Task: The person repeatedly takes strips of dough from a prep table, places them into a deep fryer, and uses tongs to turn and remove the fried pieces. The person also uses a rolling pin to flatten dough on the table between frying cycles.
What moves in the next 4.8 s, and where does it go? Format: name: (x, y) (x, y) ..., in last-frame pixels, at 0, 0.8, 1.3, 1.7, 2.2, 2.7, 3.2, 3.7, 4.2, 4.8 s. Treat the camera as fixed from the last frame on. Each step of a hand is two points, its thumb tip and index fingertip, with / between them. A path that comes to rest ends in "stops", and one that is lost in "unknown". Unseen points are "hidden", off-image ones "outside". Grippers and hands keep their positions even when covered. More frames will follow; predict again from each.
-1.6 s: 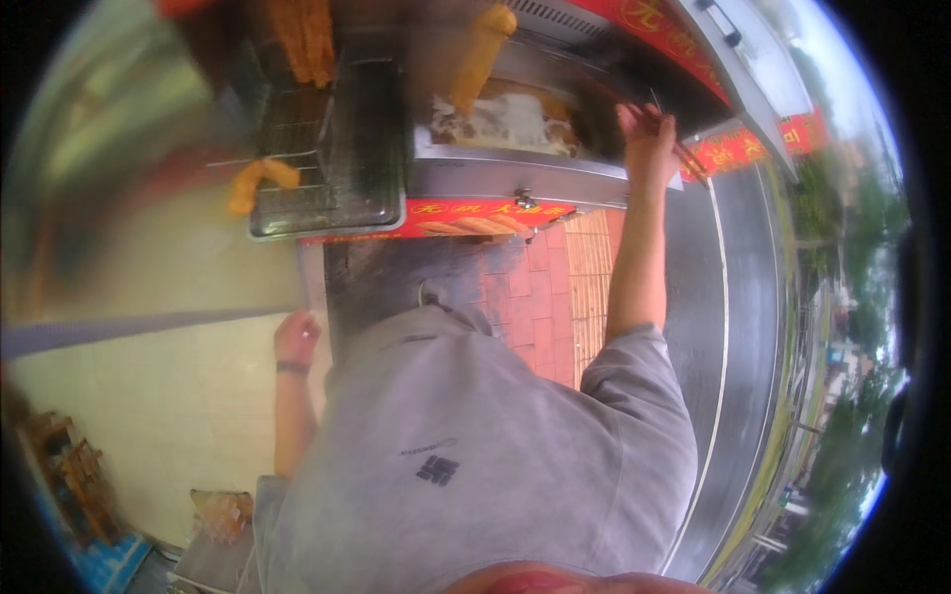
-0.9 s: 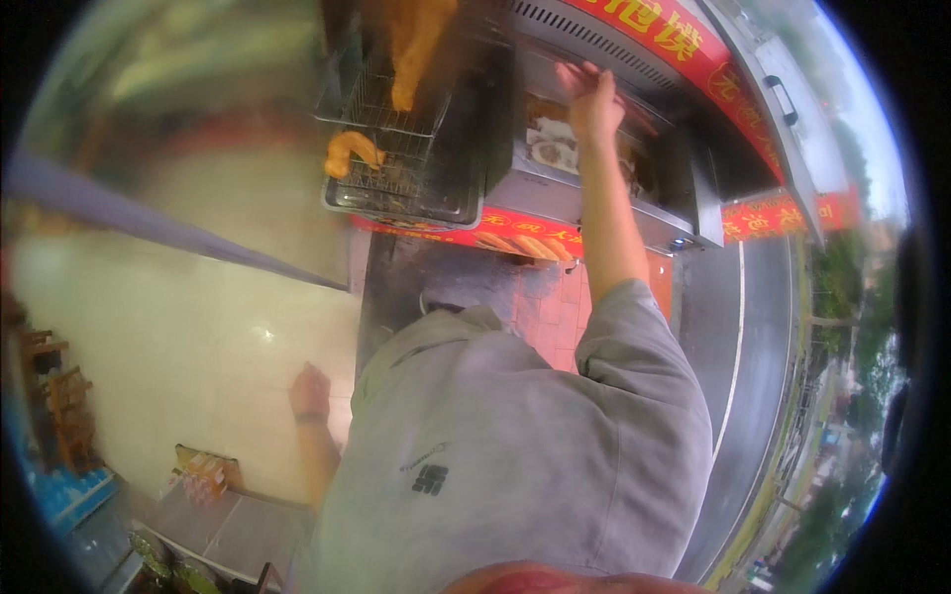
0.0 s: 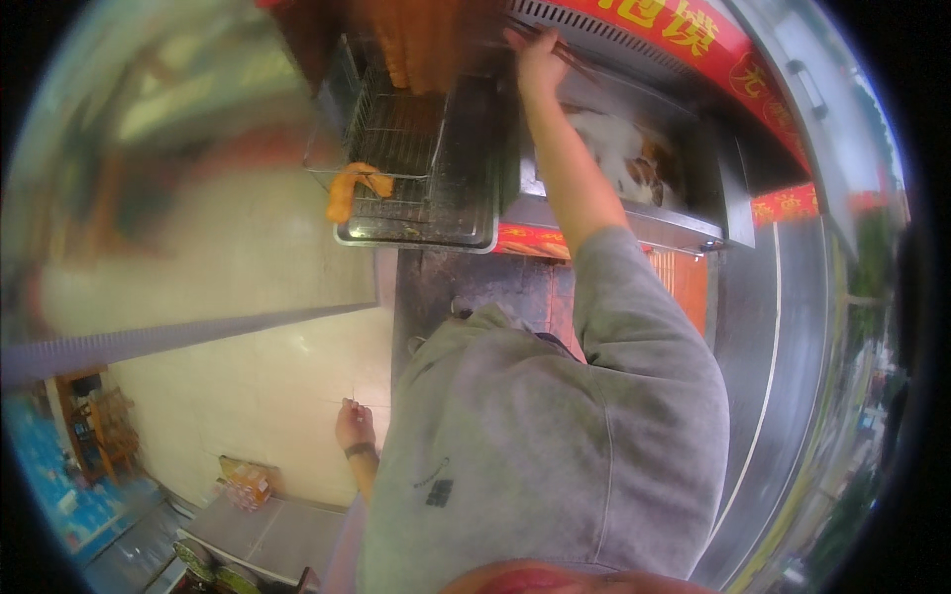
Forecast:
raw dough strip: hidden hidden (253, 69) (253, 69) (253, 69) (253, 69) (257, 75) (226, 76) stops
raw dough strip: hidden hidden (206, 85) (206, 85) (206, 85) (206, 85) (206, 85) (206, 85) (210, 80) (226, 80)
left hand: (343, 401)/(349, 402) (325, 353)/(326, 353) (251, 336)/(254, 337) (225, 325)/(233, 323) (181, 247)/(194, 250) (215, 146)/(220, 152) (258, 98)/(258, 104) (217, 99)/(212, 106) (210, 88)/(210, 94) (230, 92)/(229, 87)
right hand: (549, 32)/(537, 30) (462, 217)/(461, 206) (328, 337)/(328, 325) (226, 336)/(223, 326) (220, 208)/(224, 207) (285, 77)/(291, 76) (285, 54)/(288, 54) (252, 55)/(258, 55) (221, 76)/(227, 73) (239, 73)/(242, 74)

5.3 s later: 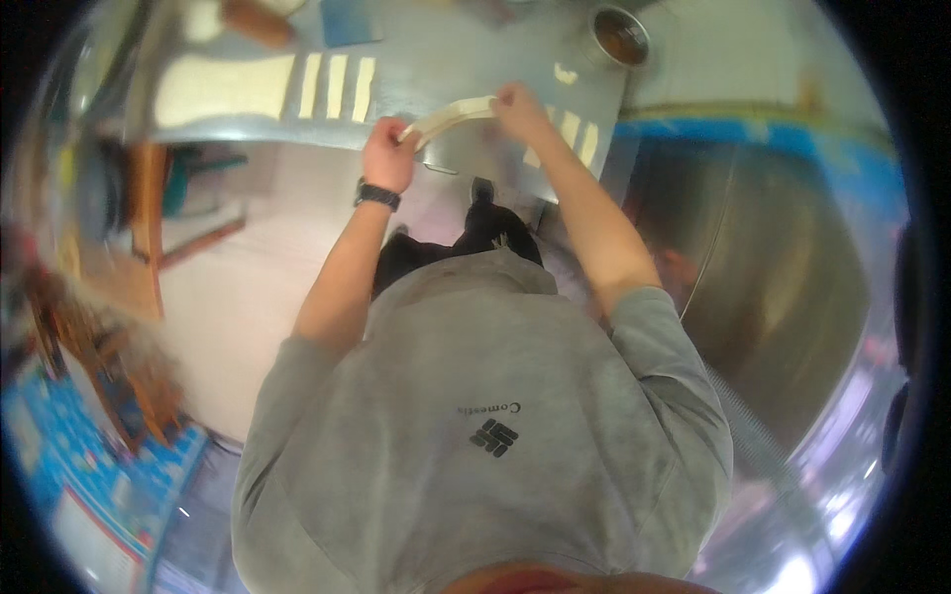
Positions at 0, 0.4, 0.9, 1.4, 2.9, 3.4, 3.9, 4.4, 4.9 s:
raw dough strip: (453, 114) (498, 276) (515, 444) (582, 503) (715, 368) (715, 365) (722, 363) (724, 362) (722, 354)
raw dough strip: (453, 108) (501, 278) (519, 447) (585, 508) (717, 371) (717, 369) (724, 367) (726, 366) (724, 358)
left hand: (411, 136)/(401, 132) (382, 220)/(374, 210) (496, 395)/(495, 386) (578, 470)/(575, 465) (705, 370)/(706, 366) (699, 362)/(696, 360) (700, 357)/(696, 354) stops
right hand: (497, 104)/(506, 98) (604, 313)/(608, 309) (540, 473)/(540, 472) (603, 523)/(604, 522) (737, 355)/(737, 351) (746, 353)/(746, 350) (753, 357)/(752, 353) (754, 355)/(754, 354) (749, 347)/(749, 344)

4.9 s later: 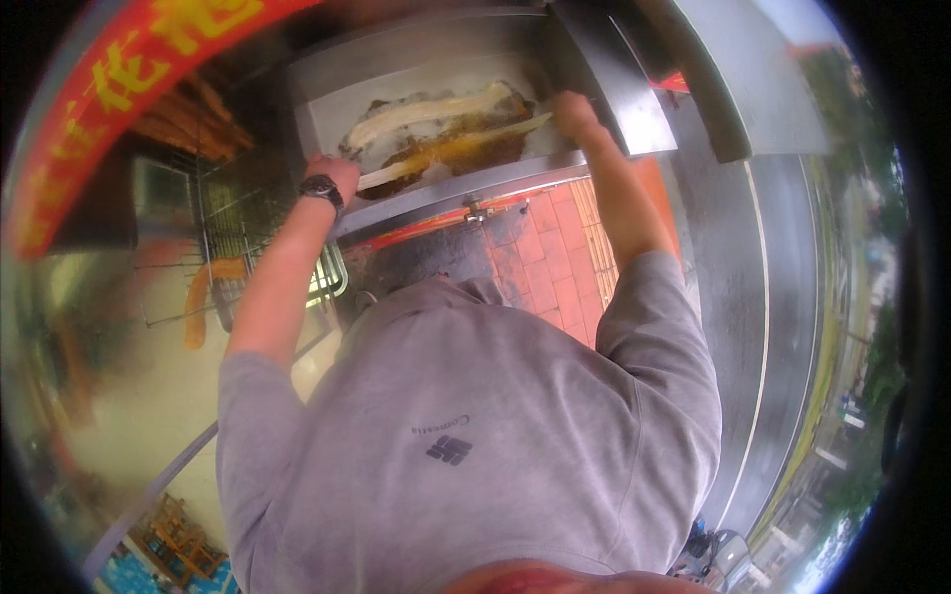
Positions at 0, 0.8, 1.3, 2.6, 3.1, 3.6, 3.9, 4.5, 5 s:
raw dough strip: (121, 192) (121, 192) (121, 192) (121, 192) (121, 192) (121, 192) (121, 192) (126, 191) (104, 228)
left hand: (342, 177)/(342, 181) (348, 174)/(349, 177) (346, 175)/(346, 176) (211, 464)/(209, 453) (267, 492)/(268, 490) (135, 348)/(139, 348) (124, 275)/(126, 274) (126, 202)/(128, 206) (94, 258)/(98, 264)
right hand: (559, 111)/(560, 109) (562, 105)/(563, 104) (558, 99)/(559, 99) (205, 440)/(205, 440) (168, 361)/(170, 359) (170, 285)/(176, 281) (127, 171)/(132, 168) (126, 182)/(129, 179) (101, 199)/(106, 197)

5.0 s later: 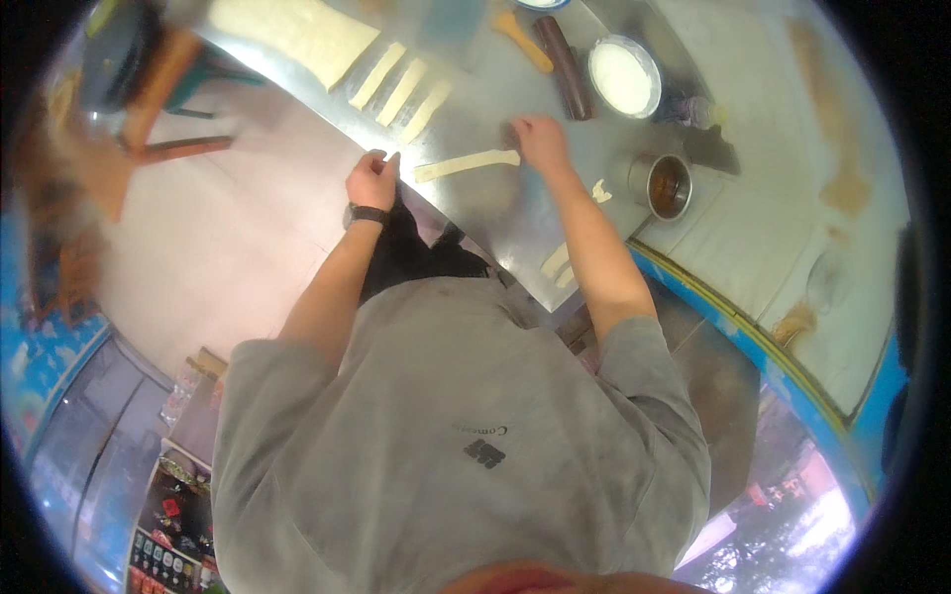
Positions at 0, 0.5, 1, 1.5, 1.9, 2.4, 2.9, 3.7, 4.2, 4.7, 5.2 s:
raw dough strip: (467, 162) (467, 162) (473, 157) (465, 157) (506, 245) (413, 409) (416, 502) (525, 520) (600, 495) (600, 455) (603, 455)
raw dough strip: (423, 113) (449, 129) (474, 153) (466, 153) (509, 244) (413, 410) (417, 504) (527, 522) (601, 497) (600, 456) (604, 456)
left hand: (401, 158)/(389, 158) (420, 142)/(412, 139) (452, 179)/(459, 162) (425, 166)/(415, 162) (345, 184)/(338, 172) (381, 353)/(382, 346) (417, 467)/(418, 464) (510, 502)/(509, 500) (567, 487)/(568, 483) (584, 464)/(584, 463) (583, 457)/(582, 454)
right hand: (511, 123)/(513, 124) (483, 117)/(497, 117) (502, 150)/(506, 148) (506, 151)/(513, 149) (627, 295)/(635, 288) (436, 448)/(439, 446) (424, 532)/(425, 530) (546, 545)/(548, 542) (636, 515)/(639, 513) (629, 455)/(630, 453) (631, 462)/(630, 461)

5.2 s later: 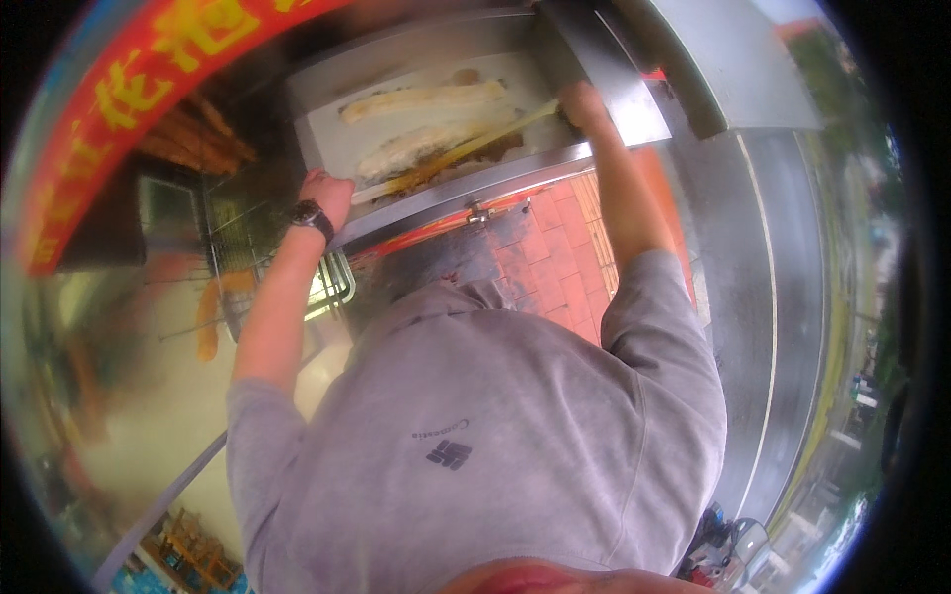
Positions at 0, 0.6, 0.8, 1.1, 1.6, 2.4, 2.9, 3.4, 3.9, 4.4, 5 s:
raw dough strip: (456, 153) (459, 150) (451, 155) (446, 155) (457, 148) (446, 153) (420, 164) hidden hidden hidden hidden
raw dough strip: (456, 153) (459, 150) (451, 155) (446, 155) (457, 148) (446, 153) (420, 164) hidden hidden hidden hidden
left hand: (340, 195)/(342, 196) (340, 191)/(341, 195) (333, 197)/(334, 198) (333, 197)/(334, 199) (338, 192)/(339, 197) (343, 191)/(345, 193) (322, 251)/(326, 251) (298, 478)/(292, 463) (241, 486)/(243, 481) (263, 506)/(267, 504) (132, 324)/(136, 323)
right hand: (559, 106)/(563, 108) (558, 104)/(557, 103) (553, 98)/(550, 96) (549, 95)/(545, 93) (553, 97)/(553, 96) (549, 95)/(553, 95) (488, 148)/(484, 140) (301, 469)/(302, 467) (206, 456)/(207, 457) (173, 354)/(176, 355) (146, 226)/(150, 223)

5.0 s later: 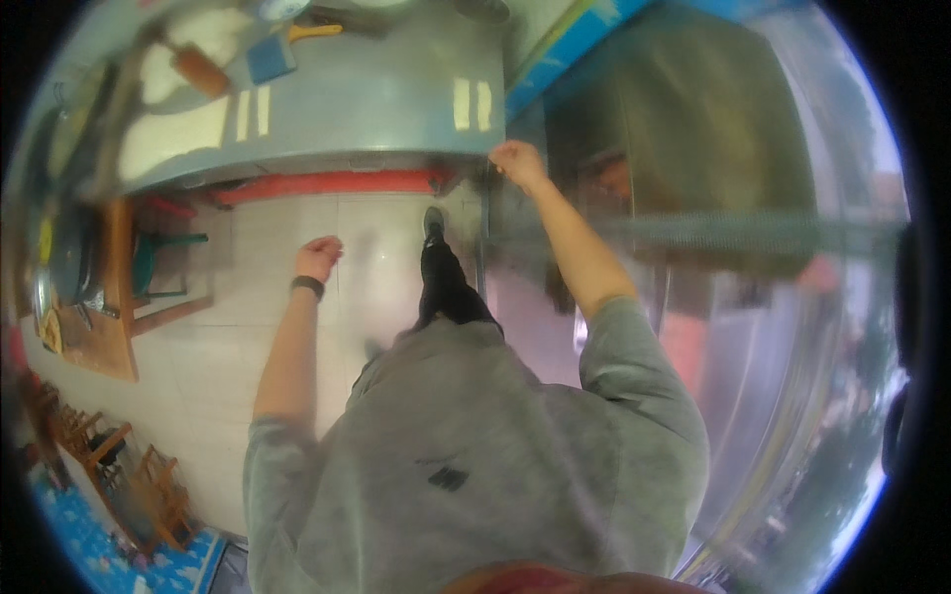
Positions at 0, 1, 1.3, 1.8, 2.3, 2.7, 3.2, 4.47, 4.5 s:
raw dough strip: (462, 104) (360, 91) (335, 118) (335, 118) (334, 108) (324, 121) (340, 123) (512, 448) (523, 448)
raw dough strip: (263, 110) (263, 110) (263, 110) (288, 101) (326, 98) (319, 114) (332, 118) (516, 455) (528, 455)
left hand: (336, 244)/(337, 244) (340, 112)/(329, 116) (275, 148)/(269, 161) (279, 126)/(272, 131) (313, 133)/(303, 121) (295, 153)/(292, 156) (302, 151)/(293, 160) (483, 435)/(483, 431) (493, 438)/(493, 434)
right hand: (491, 157)/(494, 156) (390, 59)/(399, 58) (325, 74)/(331, 77) (308, 79)/(318, 75) (351, 81)/(356, 79) (348, 85)/(357, 83) (361, 89)/(366, 77) (548, 453)/(555, 451) (555, 457)/(562, 455)

